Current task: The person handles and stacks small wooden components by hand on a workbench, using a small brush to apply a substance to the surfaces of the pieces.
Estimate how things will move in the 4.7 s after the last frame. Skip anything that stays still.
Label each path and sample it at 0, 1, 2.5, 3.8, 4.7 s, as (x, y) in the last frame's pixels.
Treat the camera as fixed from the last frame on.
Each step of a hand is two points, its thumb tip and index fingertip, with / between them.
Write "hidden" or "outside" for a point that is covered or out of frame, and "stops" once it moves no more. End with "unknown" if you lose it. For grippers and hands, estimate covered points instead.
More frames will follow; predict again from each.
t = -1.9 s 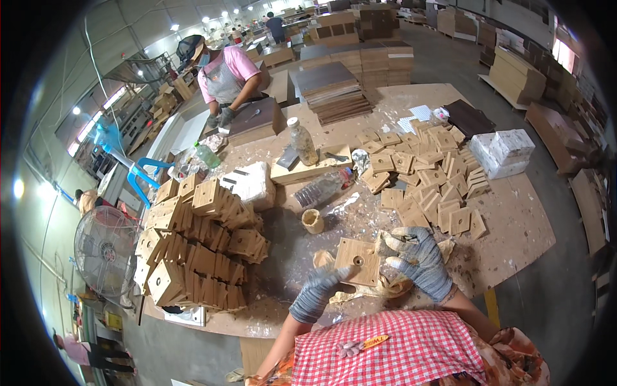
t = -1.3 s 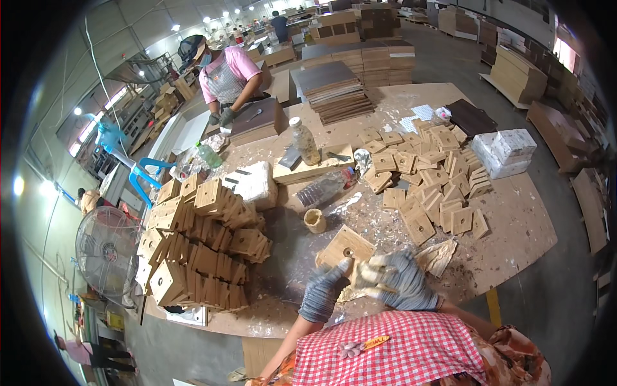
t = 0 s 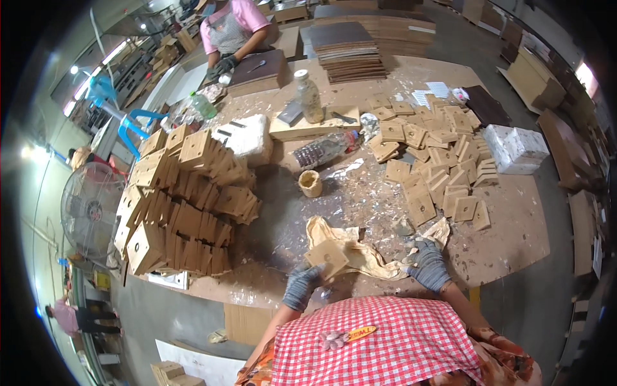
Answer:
square wooden plate with holes: (327, 259) (336, 250) (339, 254) (334, 250) (346, 250)
stained cream rag: (371, 256) (352, 258) (359, 252) (364, 272) (379, 278)
small flat gray scraper: (402, 228) (402, 228) (402, 228) (402, 228) (390, 230)
left hand: (321, 265)/(323, 259) (333, 263)/(334, 255) (341, 267)/(336, 252) (325, 258)/(325, 248) (345, 262)/(349, 250)
right hand: (403, 268)/(408, 255) (359, 251)/(360, 246) (371, 244)/(376, 239) (368, 262)/(368, 249) (388, 236)/(388, 226)

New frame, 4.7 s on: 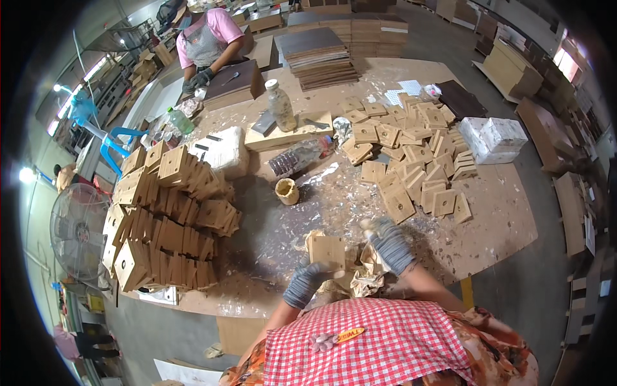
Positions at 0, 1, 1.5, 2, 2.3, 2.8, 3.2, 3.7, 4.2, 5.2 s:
square wooden plate with holes: (327, 254) (327, 260) (329, 262) (335, 264) (337, 263) (338, 264) (337, 265) (340, 266) (336, 261) (319, 243)
small flat gray scraper: (369, 231) (337, 246) (326, 247) (339, 246) (358, 230) (344, 241) (350, 236) (338, 244) (360, 235) (358, 252)
left hand: (327, 265)/(330, 254) (331, 263)/(325, 253) (332, 264)/(328, 255) (338, 268)/(333, 257) (337, 267)/(332, 257) (339, 267)/(336, 258) (339, 268)/(333, 258) (337, 268)/(335, 264) (336, 266)/(332, 254) (318, 251)/(313, 237)
right hand: (368, 237)/(368, 227) (348, 254)/(342, 234) (342, 258)/(332, 242) (354, 248)/(343, 232) (372, 223)/(361, 212) (345, 252)/(345, 231) (354, 248)/(351, 224) (337, 250)/(341, 233) (359, 240)/(362, 223) (350, 265)/(356, 251)

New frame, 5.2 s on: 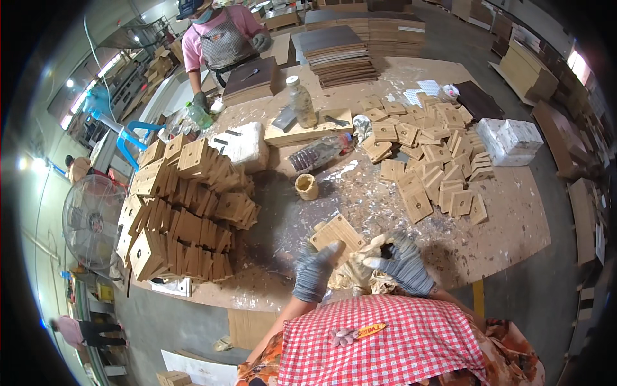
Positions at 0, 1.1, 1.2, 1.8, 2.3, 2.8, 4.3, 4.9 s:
square wooden plate with holes: (337, 238) (353, 256) (350, 248) (347, 241) (338, 244) (326, 245) (343, 257) (345, 260)
stained cream rag: (362, 271) (362, 271) (362, 271) (362, 271) (362, 271) (368, 264) (367, 250) (354, 242)
small flat gray scraper: (377, 248) (384, 238) (385, 238) (374, 243) (430, 224) (436, 232) stops
left hand: (337, 246)/(331, 232) (348, 257)/(352, 255) (347, 254)/(354, 252) (343, 249)/(346, 243) (334, 253)/(337, 248) (332, 257)/(332, 251) (339, 260)/(344, 256) (348, 271)/(344, 262)
right hand: (368, 261)/(374, 248) (389, 239)/(389, 226) (390, 239)/(391, 224) (371, 254)/(376, 242) (427, 222)/(431, 216) (388, 275)/(395, 258) (368, 240)/(369, 232) (351, 253)/(351, 242)

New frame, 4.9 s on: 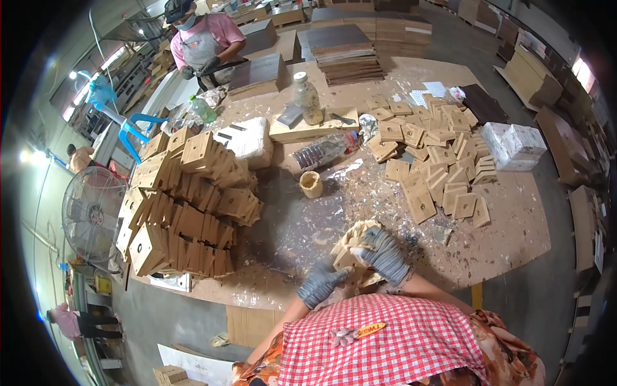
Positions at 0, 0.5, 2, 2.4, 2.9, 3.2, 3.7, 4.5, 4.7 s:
square wooden plate with holes: (349, 259) (351, 256) (342, 235) (318, 228) (307, 230) (283, 219) (238, 204) (234, 200) (234, 200)
stained cream rag: (361, 241) (371, 250) (368, 250) (369, 250) (368, 245) stops
lump of tan putty: hidden hidden hidden hidden (405, 227) (440, 217) (448, 230) (437, 216) (422, 222)
left hand: (352, 270)/(348, 261) (348, 268)/(344, 258) (335, 248)/(343, 246) (320, 244)/(324, 256) (321, 254)/(312, 261) (286, 235)/(290, 246) (234, 207)/(247, 219) (285, 251)/(290, 251) (305, 261)/(311, 261)
right hand: (356, 251)/(357, 241) (371, 245)/(373, 238) (370, 253)/(369, 246) (387, 239)/(388, 227) (403, 236)/(405, 227) (431, 228)/(436, 214) (439, 243)/(450, 227) (450, 218)/(435, 218) (436, 219)/(418, 226)

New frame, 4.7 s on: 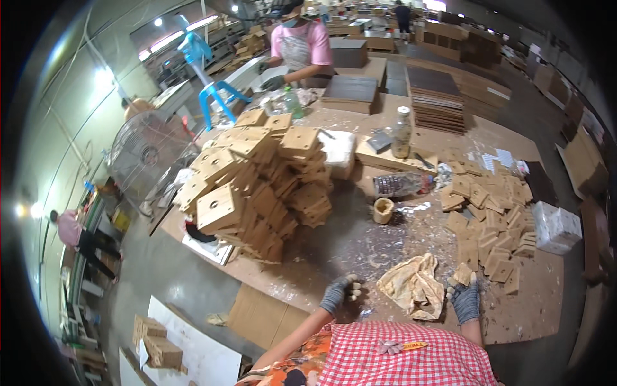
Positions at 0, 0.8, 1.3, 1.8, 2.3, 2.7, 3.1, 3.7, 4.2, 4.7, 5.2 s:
lump of tan putty: (463, 275) (436, 295) (423, 301) (445, 290) (451, 281) (453, 277) (463, 283) (448, 275) (393, 250) (367, 254) (382, 248)
left hand: (352, 276)/(357, 278) (363, 288)/(369, 284) (415, 305)/(418, 285) (438, 295)/(442, 280) (448, 295)/(460, 263) (451, 292)/(467, 249) (459, 296)/(467, 252) (450, 290)/(445, 262) (403, 259)/(393, 240) (371, 261)/(365, 250) (389, 252)/(381, 241)
right hand: (475, 276)/(458, 278) (423, 297)/(427, 282) (425, 314)/(439, 290) (453, 297)/(449, 285) (459, 285)/(449, 279) (455, 285)/(447, 277) (466, 294)/(462, 279) (459, 275)/(449, 271) (426, 235)/(423, 227) (387, 210)/(387, 210) (388, 204)/(391, 205)

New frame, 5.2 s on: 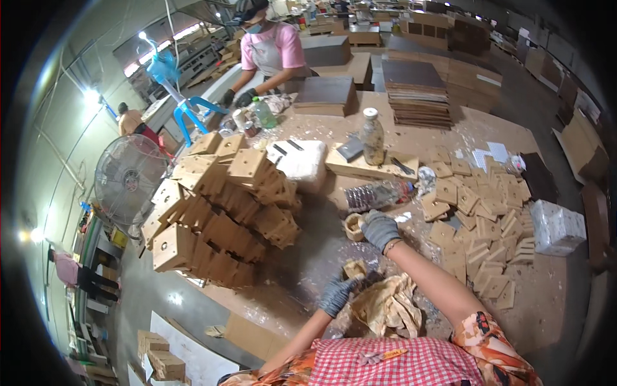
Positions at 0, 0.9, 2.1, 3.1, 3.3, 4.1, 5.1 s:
lump of tan putty: (354, 269) (367, 258) (360, 264) (351, 272) (350, 269) (351, 268) (451, 291)
left hand: (360, 274)/(353, 261) (371, 267)/(364, 249) (362, 274)/(354, 253) (354, 280)/(353, 268) (349, 277)/(348, 266) (353, 274)/(354, 266) (445, 301)/(442, 289)
right hand: (360, 220)/(366, 219) (388, 267)/(390, 258) (392, 276)/(391, 270) (376, 295)/(368, 279) (373, 289)/(368, 275) (376, 267)/(368, 261) (456, 296)/(450, 289)

